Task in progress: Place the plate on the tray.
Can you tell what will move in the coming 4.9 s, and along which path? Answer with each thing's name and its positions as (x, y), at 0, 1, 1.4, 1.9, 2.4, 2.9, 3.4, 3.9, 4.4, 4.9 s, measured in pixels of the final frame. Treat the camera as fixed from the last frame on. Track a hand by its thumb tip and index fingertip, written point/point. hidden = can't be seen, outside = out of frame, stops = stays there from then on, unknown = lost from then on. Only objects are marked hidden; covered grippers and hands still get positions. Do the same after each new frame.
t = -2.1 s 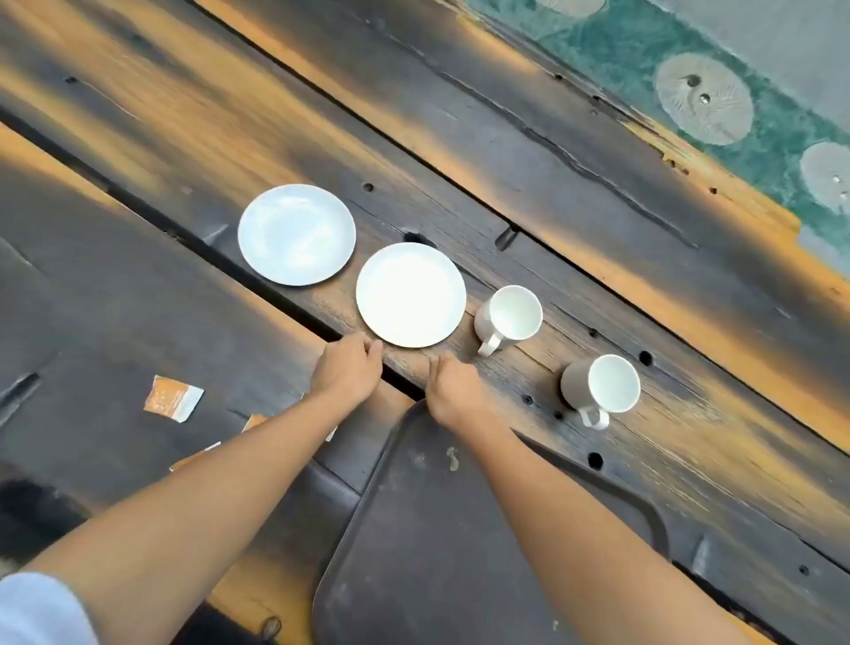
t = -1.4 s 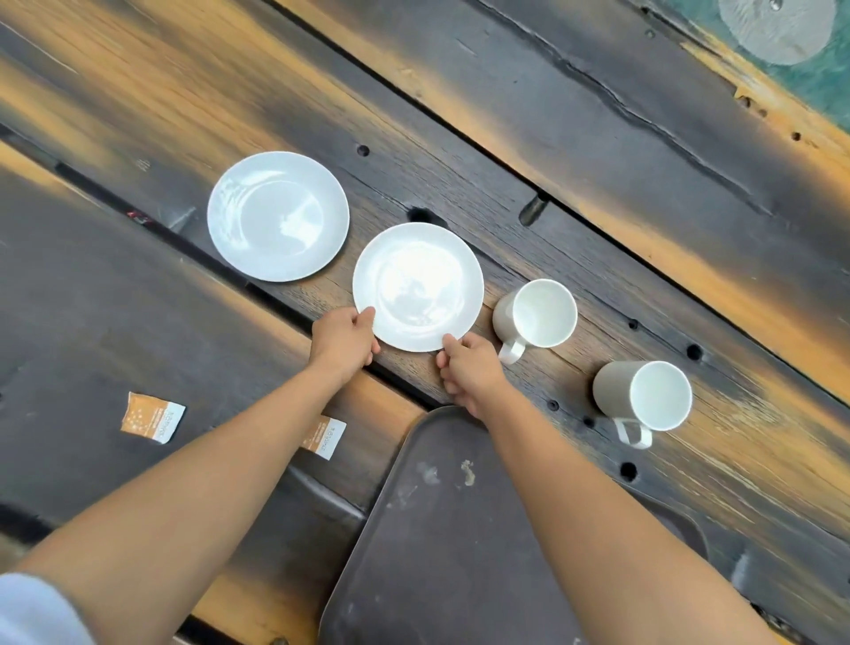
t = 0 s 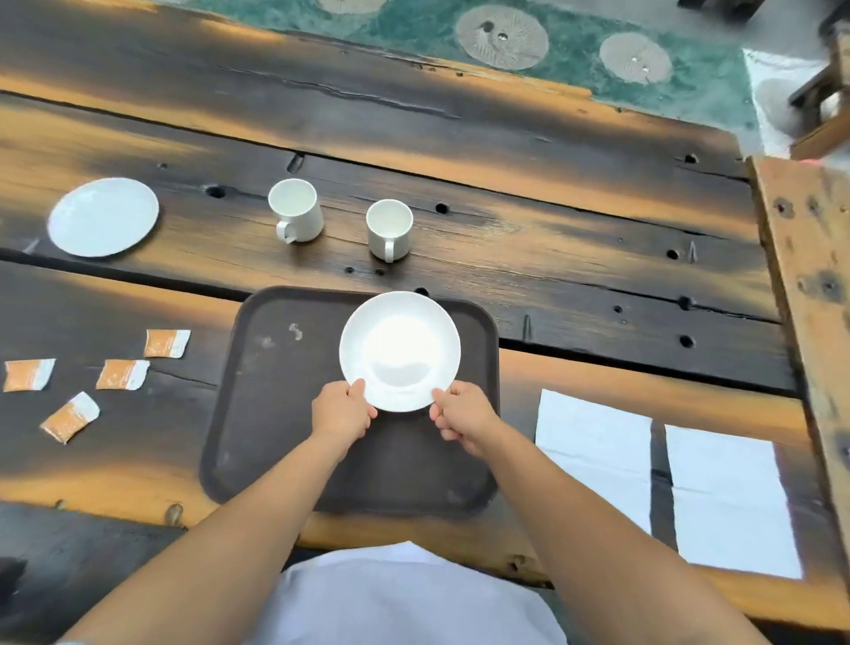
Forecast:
white plate: (400, 351) (437, 355) (438, 352) (443, 349) stops
white plate: (104, 217) (104, 217) (104, 217) (104, 217) (104, 217) (104, 217) (104, 217) (104, 217) (104, 217) (121, 225)
left hand: (353, 380)/(368, 408) (394, 380)/(405, 403) (396, 376)/(407, 398) (400, 372)/(408, 393) (381, 388)/(386, 408) (246, 439)/(256, 460) (147, 410)/(153, 428) (65, 344)/(60, 358) (65, 282)/(76, 296) (65, 242)/(81, 265)
right hand: (437, 393)/(434, 404) (467, 397)/(460, 399) (468, 395)/(460, 398) (469, 393)/(464, 397) (461, 397)/(451, 416) (355, 415)/(351, 434) (241, 389)/(233, 407) (157, 326)/(141, 344) (128, 270)/(111, 287) (138, 237)/(129, 261)

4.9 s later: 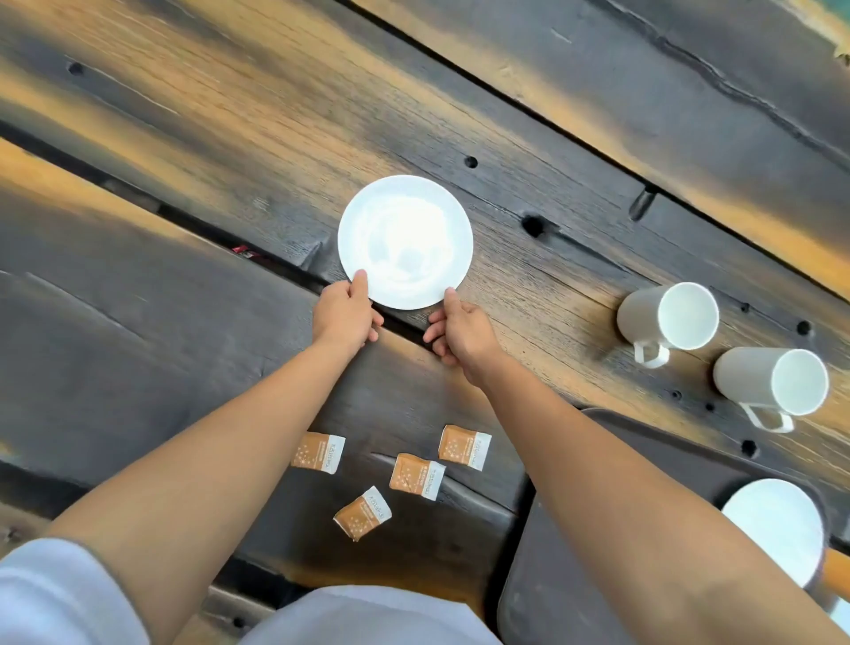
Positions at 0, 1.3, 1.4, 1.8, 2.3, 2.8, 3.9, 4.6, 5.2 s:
white plate: (405, 241) (485, 378) (504, 401) (607, 473) (652, 495) (648, 496) (644, 494) (649, 498) (656, 507)
left hand: (356, 270)/(369, 306) (441, 425)/(445, 468) (462, 448)/(465, 495) (573, 523)/(574, 563) (621, 538)/(622, 583) (614, 529)/(617, 572) (601, 517)/(605, 559) (605, 521)/(604, 558) (605, 561)/(604, 589)
right hand: (449, 289)/(431, 319) (528, 453)/(509, 453) (546, 475)/(526, 477) (658, 557)/(635, 555) (695, 568)/(676, 577) (684, 559)/(671, 571) (668, 546)/(658, 558) (671, 547)/(654, 557) (698, 586)/(689, 603)

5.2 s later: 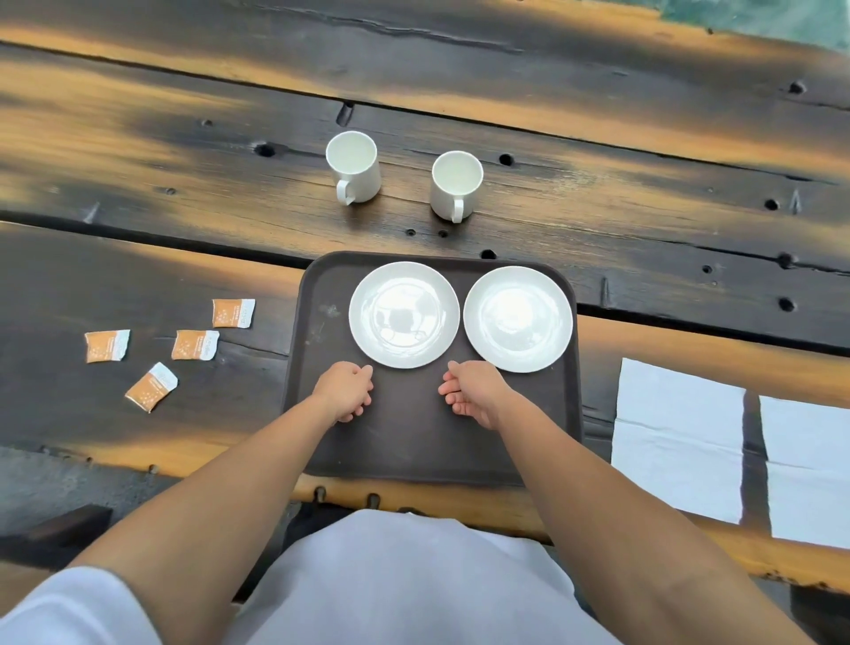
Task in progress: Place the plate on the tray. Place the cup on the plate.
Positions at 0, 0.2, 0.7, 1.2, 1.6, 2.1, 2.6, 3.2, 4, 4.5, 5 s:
white mug: (456, 184) (456, 184) (456, 184) (456, 184) (456, 184) (456, 184) (456, 184) (456, 184) (475, 205) (520, 266) (533, 301)
left hand: (365, 367)/(369, 390) (361, 377)/(364, 400) (323, 410)/(329, 428) (323, 376)/(324, 393) (348, 336)/(344, 352) (352, 302)/(350, 317) (400, 251)/(400, 267) (446, 214)/(430, 186) (482, 225)/(468, 188) (527, 297)/(506, 250) (526, 334)/(522, 282)
right hand: (453, 365)/(447, 380) (448, 376)/(444, 391) (426, 401)/(419, 410) (418, 392)/(412, 395) (440, 374)/(432, 379) (444, 334)/(436, 336) (484, 270)/(479, 272) (482, 221)/(493, 198) (466, 226)/(477, 200) (508, 298)/(522, 263) (531, 336)/(538, 305)

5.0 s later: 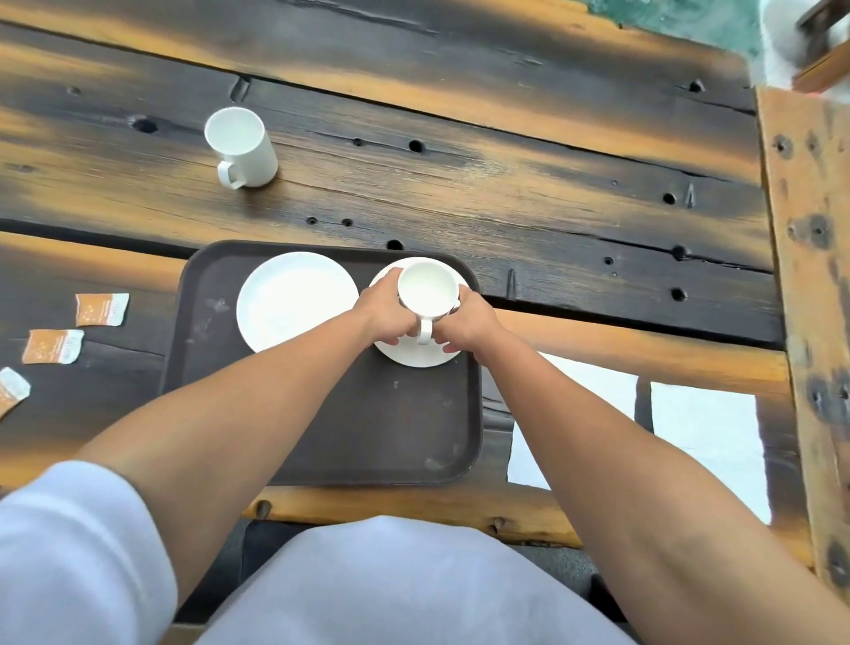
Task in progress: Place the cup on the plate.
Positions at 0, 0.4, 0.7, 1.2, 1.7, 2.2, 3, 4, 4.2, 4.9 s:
left hand: (419, 328)/(418, 274) (418, 324)/(418, 275) (414, 325)/(416, 271) (420, 325)/(415, 273) (413, 327)/(414, 274) (412, 323)/(405, 273) (409, 327)/(405, 282) (225, 197)/(226, 183) (239, 188)/(228, 165) (260, 168)/(239, 128)
right hand: (425, 330)/(436, 298) (432, 327)/(440, 295) (432, 330)/(441, 290) (438, 333)/(448, 291) (431, 329)/(446, 295) (429, 328)/(444, 297) (476, 313)/(464, 286) (294, 203)/(301, 190) (276, 190)/(283, 158) (252, 180)/(266, 143)

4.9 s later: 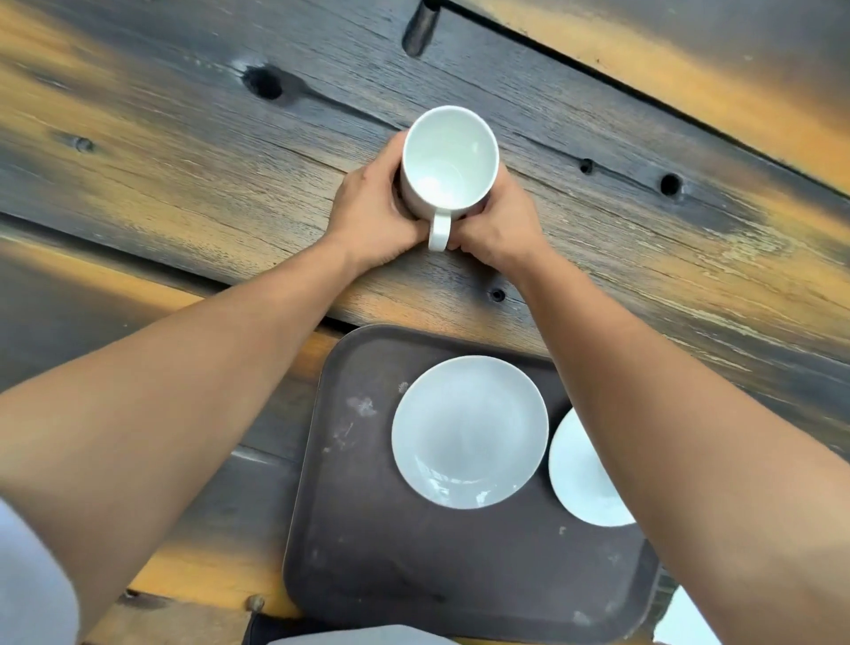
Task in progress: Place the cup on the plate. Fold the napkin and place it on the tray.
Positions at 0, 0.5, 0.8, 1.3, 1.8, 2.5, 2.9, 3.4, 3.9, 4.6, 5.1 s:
white mug: (449, 169) (454, 165) (455, 168) (454, 164) (451, 171) (497, 345) (515, 438) (501, 428) (501, 453) stops
left hand: (453, 217)/(426, 131) (456, 224)/(422, 128) (446, 213)/(412, 137) (443, 212)/(408, 147) (462, 224)/(420, 159) (499, 391)/(462, 308) (516, 503)/(485, 404) (472, 461)/(463, 410) (477, 533)/(456, 473) outside outside
right hand: (432, 228)/(455, 153) (444, 236)/(454, 175) (444, 233)/(455, 178) (450, 228)/(450, 164) (458, 234)/(453, 165) (491, 390)/(494, 328) (505, 458)/(504, 402) (485, 465)/(501, 408) (554, 557)/(551, 489) outside outside

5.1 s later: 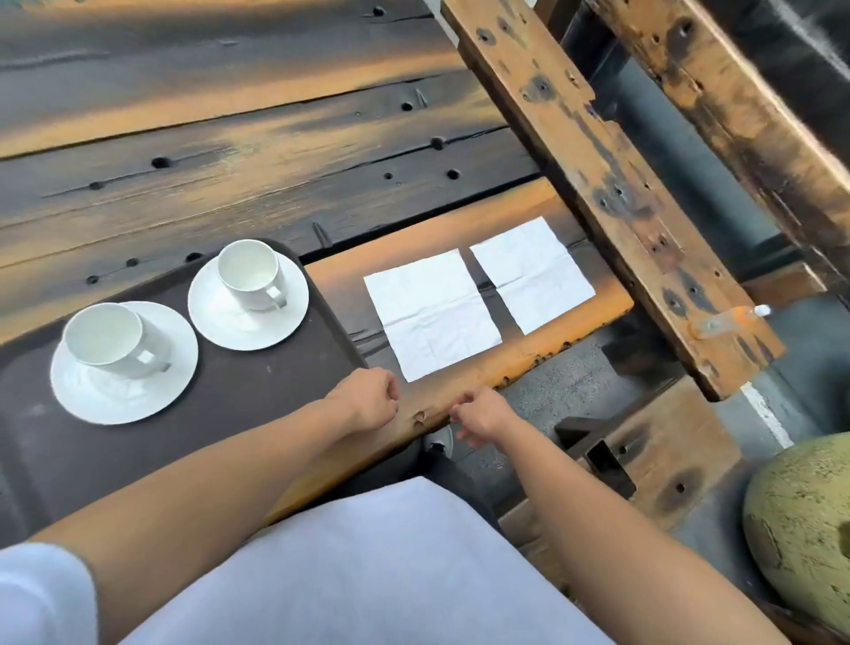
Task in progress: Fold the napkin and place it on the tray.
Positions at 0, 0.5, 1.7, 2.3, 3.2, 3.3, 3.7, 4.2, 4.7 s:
left hand: (388, 399)/(395, 400) (421, 329)/(424, 330) (374, 278)/(368, 271) (368, 288)/(377, 275) (381, 295)/(384, 291) (382, 303)/(386, 299) (391, 337)/(398, 334) (394, 351)/(401, 348) (400, 368)/(398, 348)
right hand: (460, 409)/(453, 411) (481, 313)/(473, 311) (460, 256)/(443, 251) (471, 256)/(448, 252) (478, 261)/(474, 263) (480, 266)/(477, 270) (485, 291)/(480, 298) (485, 313)/(481, 319) (480, 335)/(475, 318)

